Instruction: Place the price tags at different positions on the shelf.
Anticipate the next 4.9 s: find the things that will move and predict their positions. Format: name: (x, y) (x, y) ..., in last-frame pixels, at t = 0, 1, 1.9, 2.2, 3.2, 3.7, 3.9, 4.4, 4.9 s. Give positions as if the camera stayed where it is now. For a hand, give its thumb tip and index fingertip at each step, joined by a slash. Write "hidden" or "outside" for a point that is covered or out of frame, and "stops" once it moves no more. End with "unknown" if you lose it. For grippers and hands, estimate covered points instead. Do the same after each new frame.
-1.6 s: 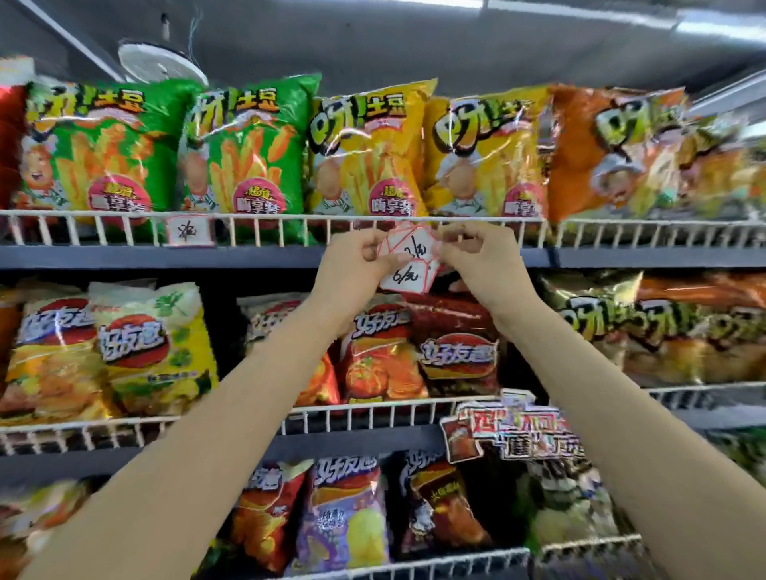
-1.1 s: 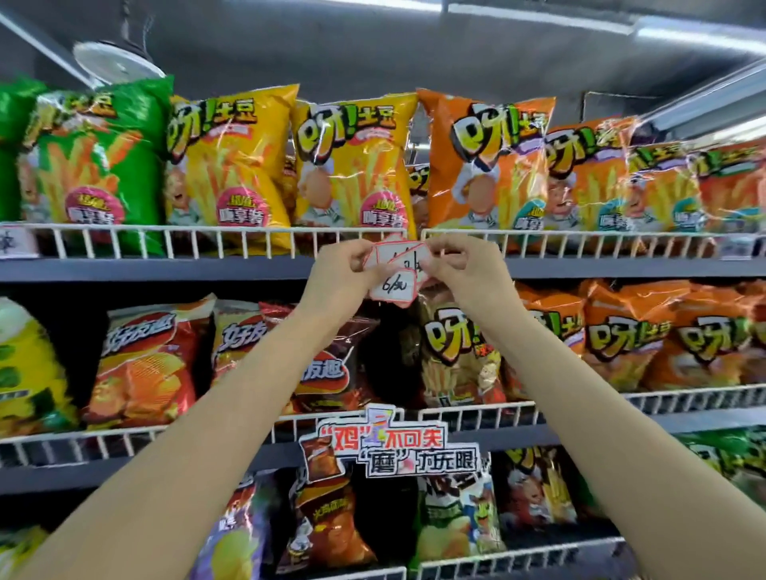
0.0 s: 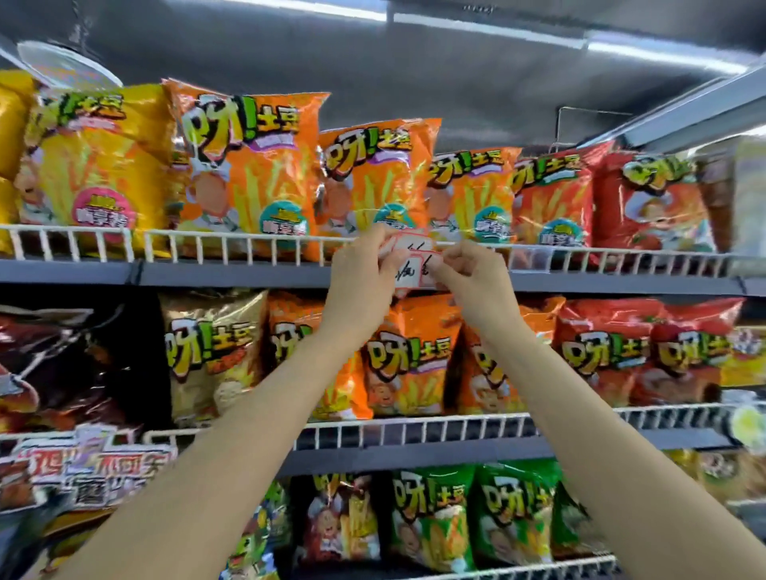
bunch of red-bordered price tags: (405, 263) (532, 279) (515, 294) (514, 300) (522, 292) (541, 341) (536, 375) (530, 435) (516, 448)
8 yuan price tag: (430, 268) (559, 237) (533, 239) (536, 245) (532, 261) (549, 264) stops
left hand: (404, 244)/(398, 231) (535, 269)/(521, 255) (518, 291)/(514, 250) (517, 293)/(521, 250) (527, 287)/(521, 234) (539, 333)/(544, 324) (532, 365)/(530, 357) (519, 429)/(520, 413) (507, 445)/(510, 426)
right hand: (430, 256)/(434, 266) (581, 233)/(571, 228) (554, 230)/(539, 229) (556, 230)/(539, 231) (555, 243)/(543, 241) (552, 324)/(550, 334) (551, 362)/(550, 362) (543, 438)/(544, 419) (553, 420)/(539, 435)

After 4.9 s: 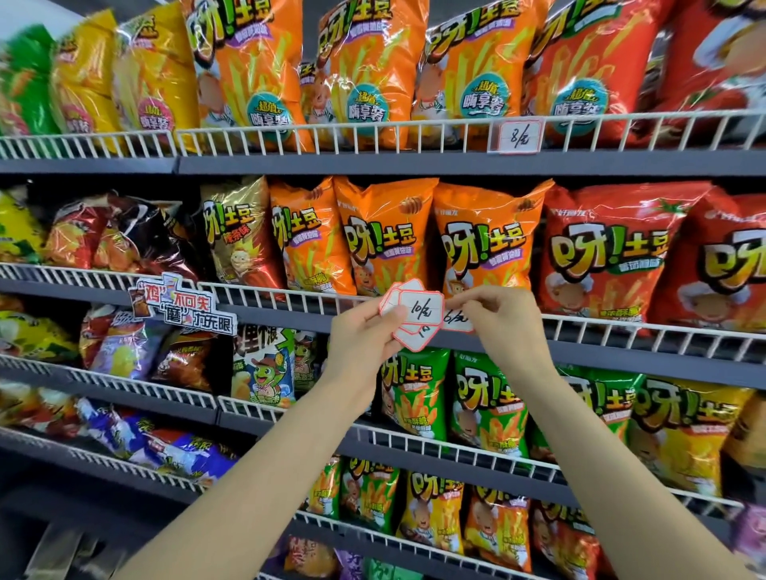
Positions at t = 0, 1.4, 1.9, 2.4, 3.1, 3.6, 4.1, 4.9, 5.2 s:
bunch of red-bordered price tags: (413, 315) (404, 322) (400, 325) (403, 323) (405, 332) (391, 332) (383, 325) (405, 322) (403, 324)
left hand: (404, 310)/(411, 295) (404, 323)/(409, 313) (391, 318)/(405, 315) (391, 329)/(400, 317) (403, 342)/(406, 322) (394, 342)/(389, 314) (390, 339)/(386, 309) (392, 330)/(398, 311) (394, 331)/(389, 309)
right hand: (469, 300)/(448, 310) (418, 319)/(429, 323) (415, 325)/(424, 329) (439, 307)/(433, 314) (420, 317)/(422, 326) (452, 308)/(460, 308) (446, 304)/(457, 315) (423, 320)/(431, 315) (429, 319)/(424, 315)

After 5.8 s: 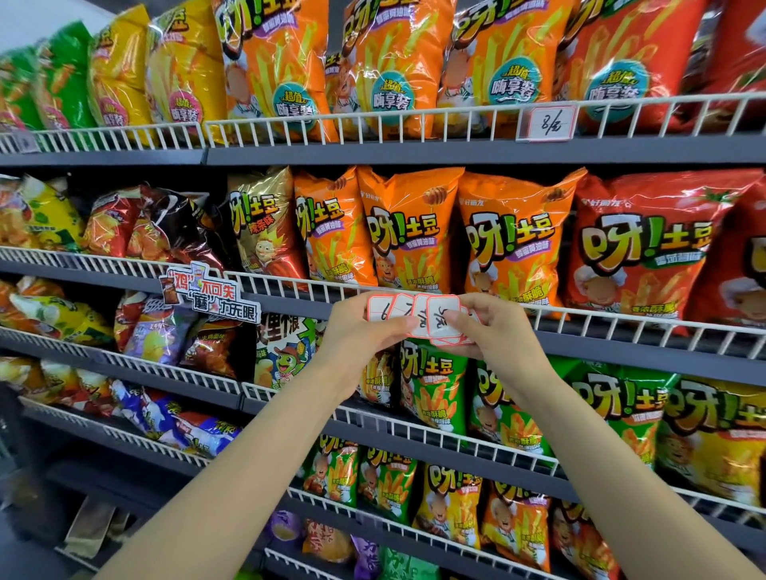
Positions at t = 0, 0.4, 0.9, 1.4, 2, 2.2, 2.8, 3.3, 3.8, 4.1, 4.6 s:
bunch of red-bordered price tags: (418, 316) (417, 319) (411, 345) (418, 358) (427, 379) (430, 374) (432, 357) (370, 323) (376, 330) (383, 340) (352, 343)
7 yuan price tag: hidden hidden hidden hidden hidden hidden (439, 337) (404, 290) (385, 280) (381, 281) (372, 280)
4 yuan price tag: hidden (427, 321) (428, 348) (430, 364) (430, 383) (434, 378) (435, 359) (404, 340) (380, 326) (388, 336) (358, 339)
left hand: (415, 321)/(410, 299) (416, 328)/(414, 305) (419, 348)/(415, 333) (417, 361)/(417, 343) (427, 375)/(426, 351) (433, 366)/(429, 344) (433, 351)/(426, 333) (367, 314)/(349, 287) (373, 320)/(361, 290) (379, 333)/(361, 293) (352, 339)/(358, 298)
right hand: (447, 312)/(437, 308) (446, 302)/(448, 291) (424, 312)/(416, 341) (436, 348)/(429, 341) (410, 356)/(425, 362) (422, 345)/(425, 355) (452, 327)/(450, 340) (415, 290)/(412, 277) (396, 270)/(392, 269) (390, 266)/(389, 266) (376, 265)/(379, 265)

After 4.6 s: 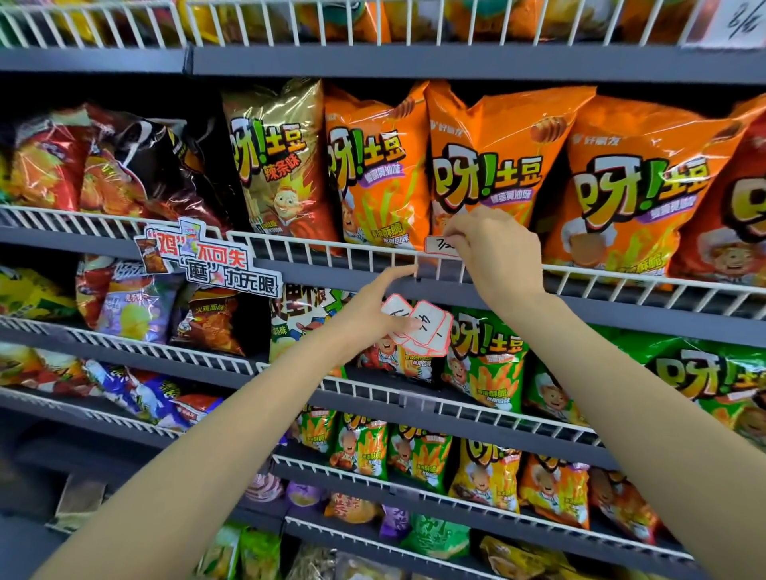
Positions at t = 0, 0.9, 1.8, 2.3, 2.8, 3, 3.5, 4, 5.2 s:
bunch of red-bordered price tags: (418, 325) (405, 336) (393, 286) (387, 306) (391, 307) (392, 306) (390, 308) (396, 301) (395, 302)
7 yuan price tag: (442, 245) (435, 272) stops
4 yuan price tag: (425, 321) (411, 331) (396, 281) (383, 305) (389, 297) (388, 296) (390, 302) (390, 291) (385, 292)
left hand: (419, 321)/(420, 267) (409, 328)/(414, 266) (389, 284)/(393, 269) (379, 311)/(385, 291) (389, 304)/(394, 301) (388, 305)/(393, 300) (394, 307)/(390, 288) (393, 298)/(395, 295) (387, 301)/(399, 297)
right hand: (452, 226)/(450, 225) (478, 284)/(460, 260) (423, 280)/(423, 285) (428, 295)/(420, 291) (402, 325)/(411, 295) (408, 322)/(412, 289) (414, 316)/(408, 284) (423, 300)/(424, 291) (435, 297)/(416, 316)

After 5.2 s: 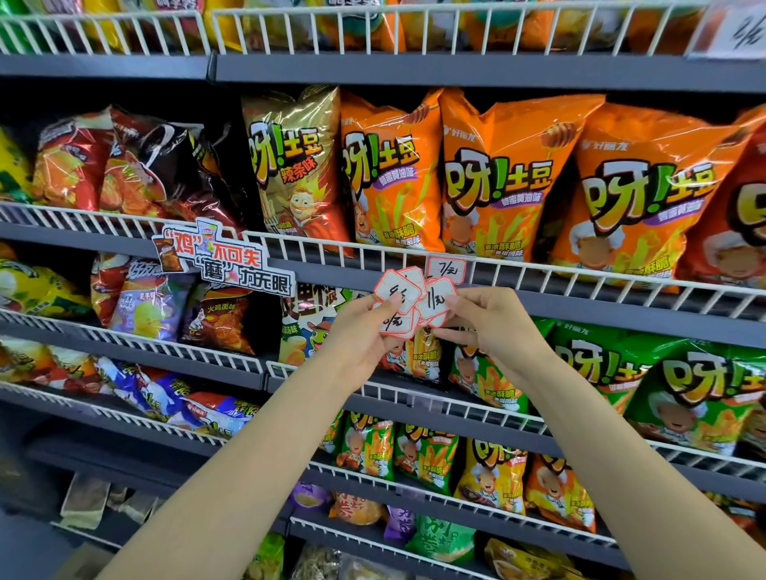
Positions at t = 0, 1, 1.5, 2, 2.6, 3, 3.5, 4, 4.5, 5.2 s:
bunch of red-bordered price tags: (408, 300) (405, 363) (401, 409) (413, 429) (397, 438) (397, 436) (405, 429) (405, 429) (386, 429) (256, 476)
7 yuan price tag: (437, 298) (430, 361) (446, 385) (437, 390) (423, 404) stops
4 yuan price tag: (397, 291) (403, 357) (401, 406) (414, 427) (398, 435) (397, 433) (405, 427) (406, 426) (387, 427) (255, 466)
left hand: (400, 299)/(412, 296) (404, 364)/(399, 354) (398, 408)/(394, 393) (409, 426)/(417, 409) (391, 433)/(405, 400) (392, 431)/(405, 398) (385, 419)/(418, 391) (400, 423)/(415, 389) (387, 430)/(385, 420) (252, 471)/(263, 462)
right hand: (447, 295)/(429, 314) (435, 365)/(429, 355) (456, 390)/(451, 366) (451, 387)/(447, 386) (455, 434)/(446, 418) (460, 428)/(449, 420) (451, 408)/(445, 408) (445, 410)/(431, 415) (403, 431)/(402, 430) (276, 461)/(274, 461)

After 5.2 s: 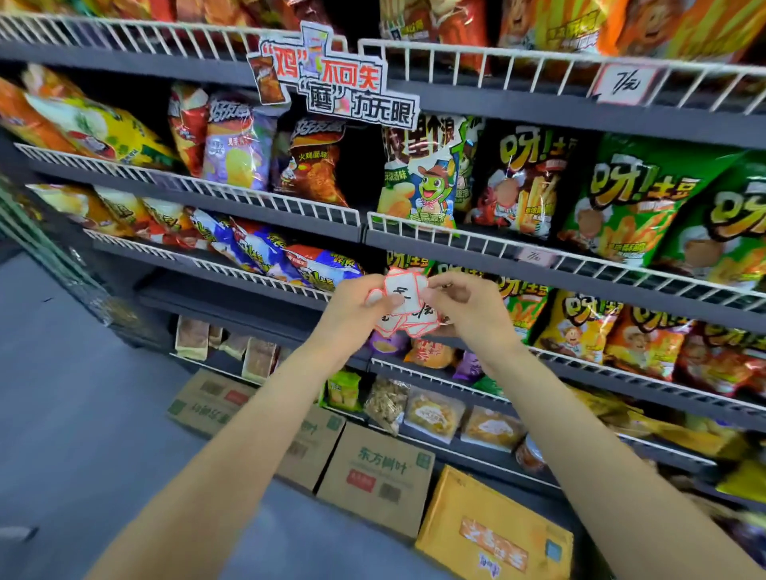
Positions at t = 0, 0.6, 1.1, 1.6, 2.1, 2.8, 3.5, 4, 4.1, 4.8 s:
bunch of red-bordered price tags: (405, 301) (424, 306) (460, 309) (465, 337) (478, 357) (488, 368) (474, 375) (472, 375) (471, 375) (452, 337)
4 yuan price tag: (402, 293) (412, 302) (453, 311) (470, 331) (503, 350) (504, 340) (490, 342) (490, 342) (490, 342) hidden
left hand: (398, 297)/(409, 290) (411, 301)/(417, 295) (452, 317)/(453, 300) (469, 330)/(468, 326) (475, 349)/(476, 343) (483, 358)/(477, 337) (471, 364)/(477, 341) (470, 364)/(478, 340) (469, 365)/(478, 340) (452, 333)/(453, 323)
right hand: (423, 289)/(420, 289) (453, 297)/(451, 295) (491, 302)/(484, 284) (474, 332)/(475, 322) (511, 352)/(508, 349) (514, 334)/(510, 332) (506, 351)/(503, 348) (515, 364)/(506, 357) (522, 371)/(510, 362) (463, 335)/(463, 335)

